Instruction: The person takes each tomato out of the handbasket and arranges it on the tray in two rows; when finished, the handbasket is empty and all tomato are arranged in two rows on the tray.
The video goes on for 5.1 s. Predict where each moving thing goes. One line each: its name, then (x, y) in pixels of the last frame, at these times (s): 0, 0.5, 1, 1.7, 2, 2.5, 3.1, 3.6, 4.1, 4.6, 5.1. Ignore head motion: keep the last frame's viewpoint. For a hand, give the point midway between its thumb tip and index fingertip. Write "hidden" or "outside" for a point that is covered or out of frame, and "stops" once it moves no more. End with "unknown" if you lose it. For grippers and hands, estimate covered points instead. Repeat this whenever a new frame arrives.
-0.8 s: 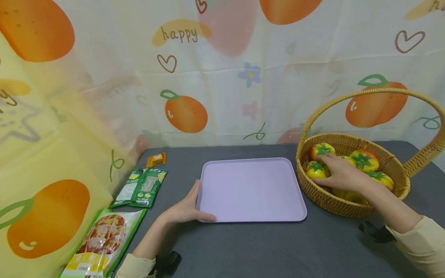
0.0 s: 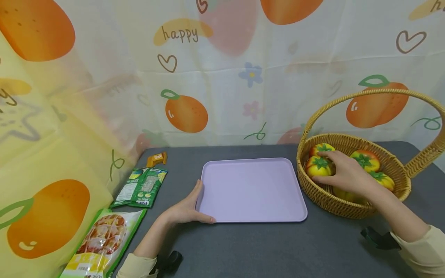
yellow-red tomato: (319, 168) (321, 164) (315, 161) (281, 165) (266, 164) (245, 166) (227, 167) (217, 165) (213, 163) (212, 163) (210, 165)
right hand: (309, 166) (313, 161) (307, 160) (273, 163) (259, 163) (238, 164) (220, 165) (211, 165) (207, 162) (206, 162) (213, 160)

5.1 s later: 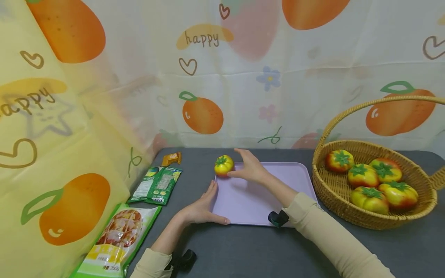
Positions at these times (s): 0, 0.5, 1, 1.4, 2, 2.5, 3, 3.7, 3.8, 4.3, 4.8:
yellow-red tomato: (363, 176) (363, 176) (363, 176) (363, 176) (363, 176) (363, 176) (362, 174) (361, 173) (361, 173) (357, 172) (349, 170)
right hand: (227, 161) (244, 158) (262, 159) (284, 160) (326, 162) (346, 167) (347, 170) (347, 171) (346, 170) (342, 168) (335, 166)

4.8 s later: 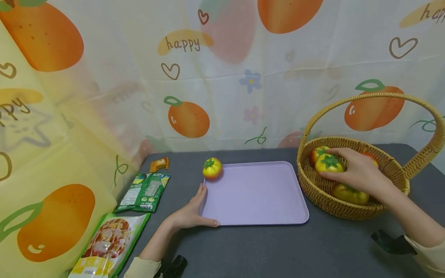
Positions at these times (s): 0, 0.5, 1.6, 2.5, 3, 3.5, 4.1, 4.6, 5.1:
yellow-red tomato: (330, 166) (319, 166) (278, 172) (249, 173) (240, 170) stops
right hand: (317, 162) (307, 163) (267, 170) (239, 170) (231, 167) (230, 163) (232, 162) (239, 162) (250, 165)

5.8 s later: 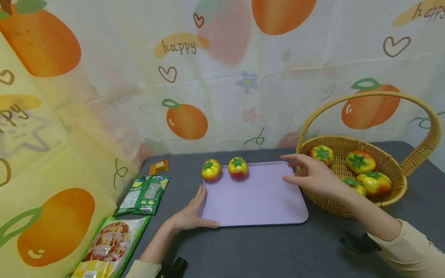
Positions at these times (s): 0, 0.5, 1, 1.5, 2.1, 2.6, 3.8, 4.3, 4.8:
yellow-green tomato: (350, 189) (350, 189) (350, 189) (346, 188) (344, 188) (339, 184) (315, 168) (295, 171) (280, 173)
right hand: (277, 167) (304, 168) (331, 176) (331, 183) (329, 186) (324, 181) (303, 165) (283, 166) (268, 170)

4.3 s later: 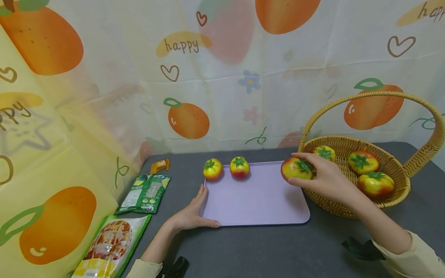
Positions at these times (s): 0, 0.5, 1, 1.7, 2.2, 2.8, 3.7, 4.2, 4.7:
yellow-green tomato: (297, 171) (282, 173) (268, 173) (267, 165) stops
right hand: (285, 166) (270, 169) (259, 169) (260, 162) (260, 161) (259, 157) (297, 159) (315, 150) (318, 144)

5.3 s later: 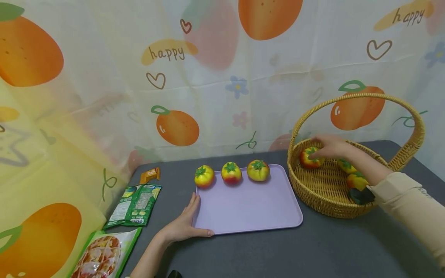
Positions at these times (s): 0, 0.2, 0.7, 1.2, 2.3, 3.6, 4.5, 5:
red-yellow tomato: (311, 158) (311, 158) (311, 157) (311, 155) (308, 163) (237, 201) (218, 210) (211, 212)
right hand: (304, 149) (303, 151) (303, 156) (302, 153) (299, 161) (228, 200) (210, 208) (204, 209)

